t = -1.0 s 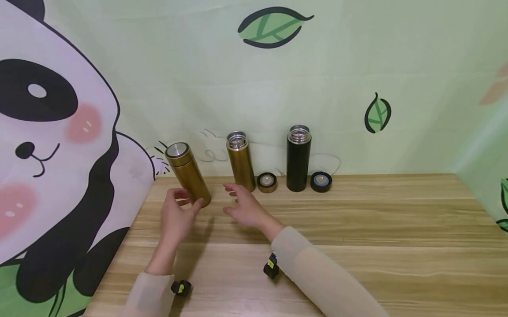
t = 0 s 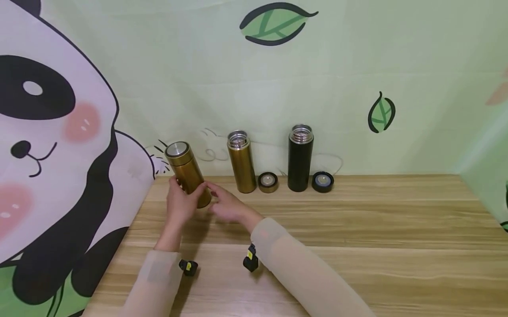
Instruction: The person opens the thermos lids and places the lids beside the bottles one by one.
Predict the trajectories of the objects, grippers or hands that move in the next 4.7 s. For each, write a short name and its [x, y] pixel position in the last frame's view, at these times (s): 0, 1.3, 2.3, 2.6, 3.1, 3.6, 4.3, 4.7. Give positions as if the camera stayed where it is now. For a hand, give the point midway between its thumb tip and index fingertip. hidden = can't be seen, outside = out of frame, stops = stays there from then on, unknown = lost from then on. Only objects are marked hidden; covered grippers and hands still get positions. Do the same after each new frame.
gold thermos bottle: [190, 178] [198, 183] [212, 187] [223, 189] [244, 191] [264, 195] [291, 210] [299, 219]
gold thermos lid with silver top: [179, 152] [186, 156] [202, 160] [214, 161] [237, 163] [259, 167] [292, 180] [301, 189]
left hand: [194, 176] [201, 181] [215, 184] [226, 185] [247, 188] [265, 192] [290, 204] [297, 212]
right hand: [209, 191] [212, 187] [223, 189] [232, 190] [251, 193] [268, 197] [291, 212] [297, 220]

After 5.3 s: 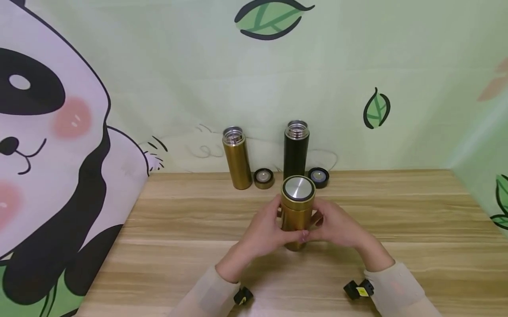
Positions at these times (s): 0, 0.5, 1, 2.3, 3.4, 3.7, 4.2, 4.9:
right hand: [291, 219] [292, 219] [290, 222] [285, 194] stops

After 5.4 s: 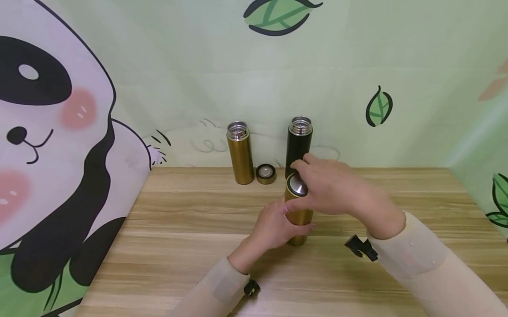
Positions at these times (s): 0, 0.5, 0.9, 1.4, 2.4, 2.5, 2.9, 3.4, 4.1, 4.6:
right hand: [283, 188] [285, 195] [285, 194] [289, 193] [287, 193] [286, 192] [285, 193] [286, 195] [291, 197] [290, 200]

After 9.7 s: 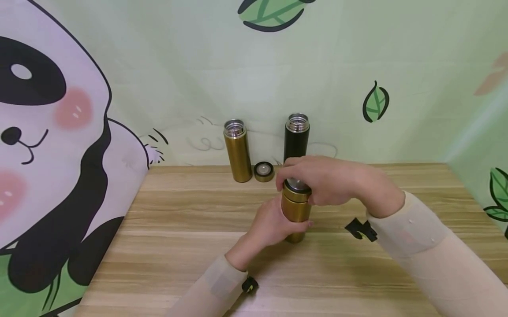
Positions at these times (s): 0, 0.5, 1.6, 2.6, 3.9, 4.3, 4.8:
right hand: [292, 193] [274, 186] [287, 188] [288, 188] stops

